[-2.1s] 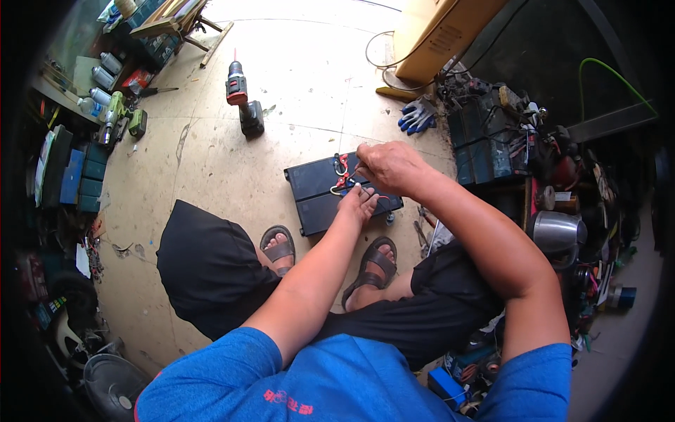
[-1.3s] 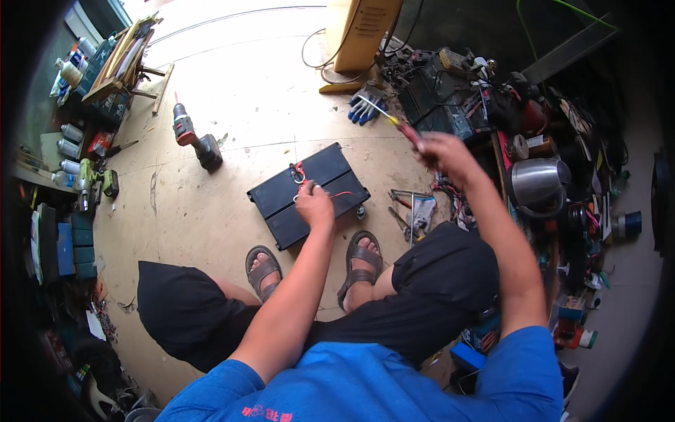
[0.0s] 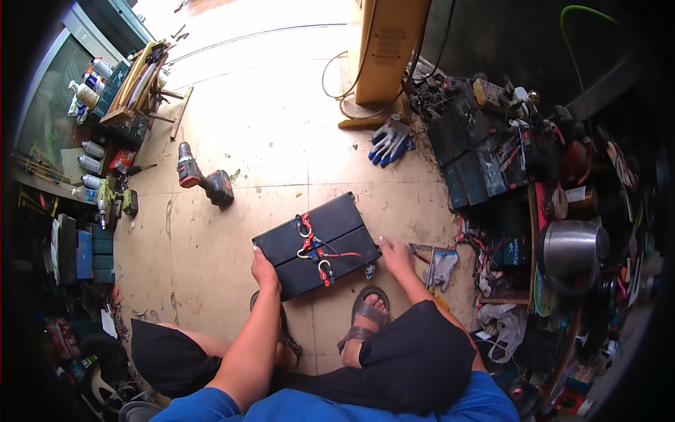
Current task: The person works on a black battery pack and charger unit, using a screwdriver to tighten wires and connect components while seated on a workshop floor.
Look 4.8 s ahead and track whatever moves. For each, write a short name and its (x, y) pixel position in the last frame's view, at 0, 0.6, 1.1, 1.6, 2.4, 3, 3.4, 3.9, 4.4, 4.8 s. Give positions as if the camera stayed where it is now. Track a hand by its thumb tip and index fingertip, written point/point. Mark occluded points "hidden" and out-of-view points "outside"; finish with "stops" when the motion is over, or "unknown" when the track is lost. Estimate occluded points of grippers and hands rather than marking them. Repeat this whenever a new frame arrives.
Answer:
black battery pack with red wires: (314, 246) (314, 248) (315, 247) (315, 247) (311, 253) (387, 195) (402, 177) (407, 175) stops
blue and grey work gloves: (390, 142) (390, 141) (428, 86) (427, 97) stops
left hand: (254, 248)/(267, 251) (256, 249)/(265, 254) (256, 249)/(263, 254) (258, 255)/(267, 257) (265, 283)/(277, 277) (323, 183)/(329, 193) (361, 161)/(349, 153) (386, 185)/(380, 173) (373, 194)/(369, 184) (324, 198)/(321, 183)
right hand: (380, 237)/(386, 233) (389, 149)/(400, 148) (416, 91)/(432, 83) (396, 154)/(394, 143) (327, 204)/(333, 200) (429, 201)/(436, 195) (435, 221)/(445, 215) (436, 185)/(453, 176) (437, 251)/(455, 243) (412, 280)/(435, 269)

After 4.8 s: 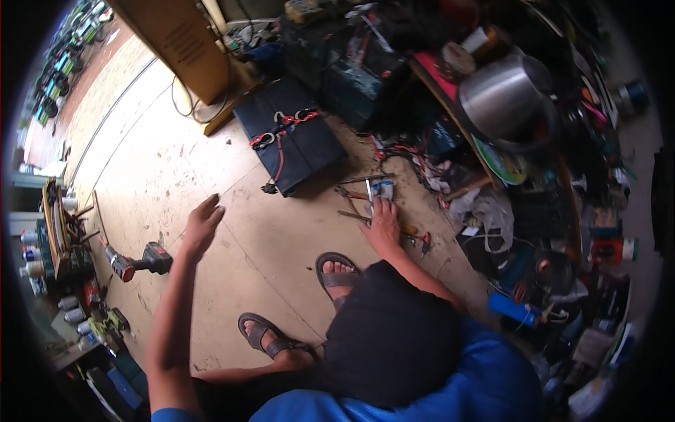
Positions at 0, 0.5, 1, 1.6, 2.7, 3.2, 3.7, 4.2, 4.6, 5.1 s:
blue and white plastic pouch: (382, 193) (408, 231) stops
left hand: (223, 210)/(217, 197) (183, 312)/(178, 282) (189, 324)/(182, 296) (193, 321)/(185, 293) (194, 319)/(188, 292) (193, 323)/(186, 295) (193, 323)/(185, 295) (207, 344)/(200, 315) (220, 339)/(220, 313) (258, 337)/(253, 304)
right hand: (363, 223)/(377, 199) (395, 244)/(400, 229) (375, 216)/(376, 199) (368, 290)/(344, 273) (371, 302)/(347, 287) (374, 302)/(352, 286) (375, 299)/(354, 284) (370, 308)/(361, 288) (349, 314)/(343, 305) (361, 368)/(353, 359)

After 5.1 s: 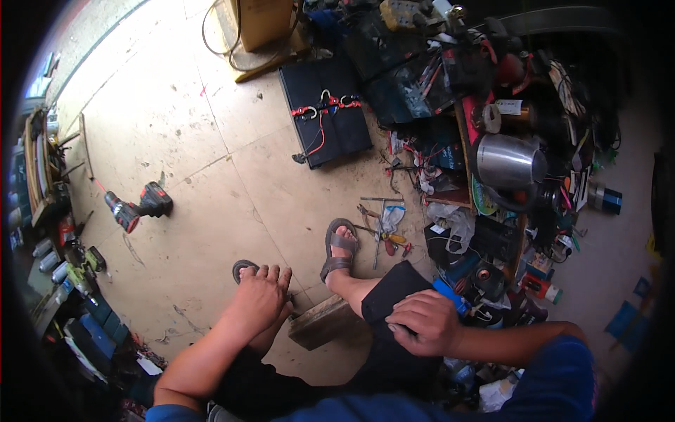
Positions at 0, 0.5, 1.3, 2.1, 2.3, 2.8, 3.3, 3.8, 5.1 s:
black charger with cord: hidden hidden hidden (594, 132) (615, 139) hidden hidden hidden hidden
left hand: (289, 297)/(284, 269) (293, 383)/(287, 364) (540, 306)/(535, 287) (555, 300)/(540, 283) (555, 309)/(539, 295) (570, 324)/(551, 315) unknown
right hand: (395, 325)/(395, 320) (379, 343)/(378, 333) (588, 183)/(582, 181) (599, 133)/(587, 136) (616, 148)/(606, 145) unknown

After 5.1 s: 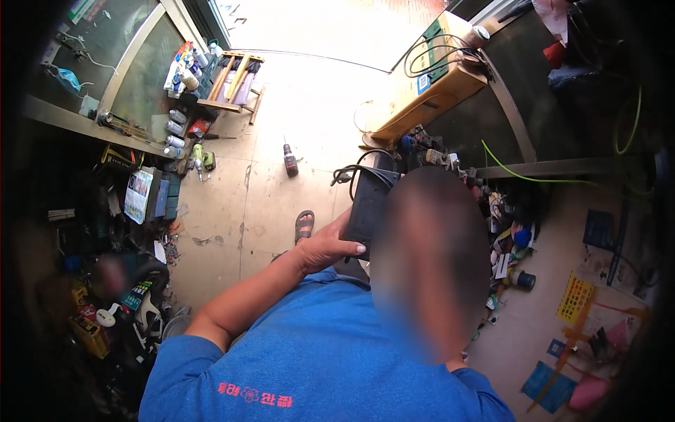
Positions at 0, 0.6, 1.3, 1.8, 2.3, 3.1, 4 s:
black charger with cord: (369, 208) (379, 213) (333, 223) (288, 221) (267, 208) (307, 242) (432, 210)
left hand: (367, 250)/(377, 211) (379, 250)/(380, 207) (313, 198)/(339, 203) (293, 198)/(330, 215) (266, 193)/(294, 199) (323, 226)/(333, 223) (435, 188)/(424, 199)
right hand: (401, 200)/(400, 178) (408, 199)/(404, 179) (357, 244)/(365, 211) (322, 209)/(305, 210) (328, 227)/(325, 220) (327, 231)/(335, 221) (432, 212)/(431, 205)

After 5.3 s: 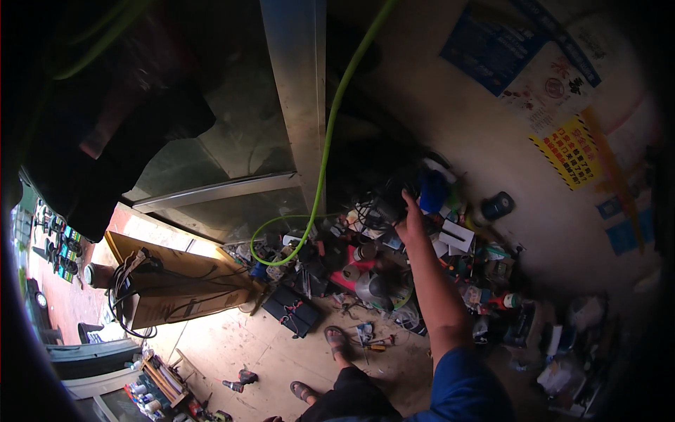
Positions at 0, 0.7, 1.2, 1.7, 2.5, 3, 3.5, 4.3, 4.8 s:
black charger with cord: (394, 196) (398, 142) (390, 178) hidden hidden hidden hidden hidden hidden
left hand: (278, 416)/(280, 415) outside (282, 419)/(286, 419) outside outside outside outside outside outside
right hand: (406, 192)/(401, 189) (385, 150)/(400, 143) (371, 225)/(390, 208) (357, 379)/(364, 379) (237, 396)/(240, 394) outside outside outside outside

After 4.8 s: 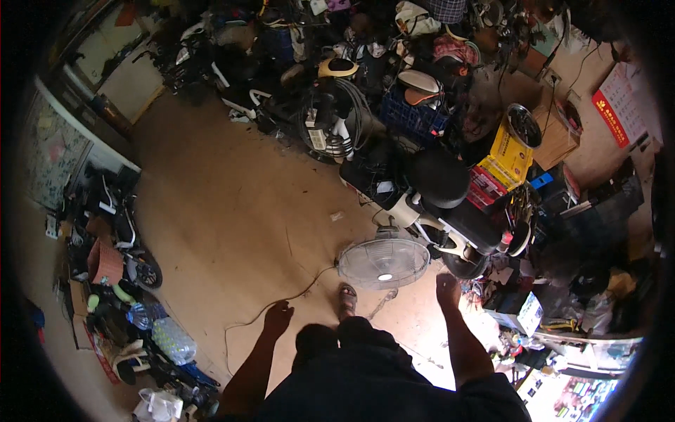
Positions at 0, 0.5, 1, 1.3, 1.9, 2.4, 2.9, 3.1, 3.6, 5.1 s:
black charger with cord: hidden hidden (360, 162) (371, 150) (357, 164) (330, 195) (275, 187) (225, 232) (256, 315) outside
left hand: (291, 309)/(286, 304) (335, 239)/(330, 224) (381, 173)/(371, 154) (380, 162)/(377, 145) (346, 162)/(344, 162) (314, 199)/(328, 196) (222, 201)/(249, 183) (174, 219)/(203, 209) (211, 291)/(225, 317) outside
right hand: (437, 276)/(439, 276) (444, 176)/(454, 166) (443, 177)/(454, 167) (442, 173)/(453, 165) (443, 176)/(454, 167) (364, 248)/(364, 243) (361, 274)/(375, 269) (317, 269)/(363, 251) (291, 332)/(299, 317) outside

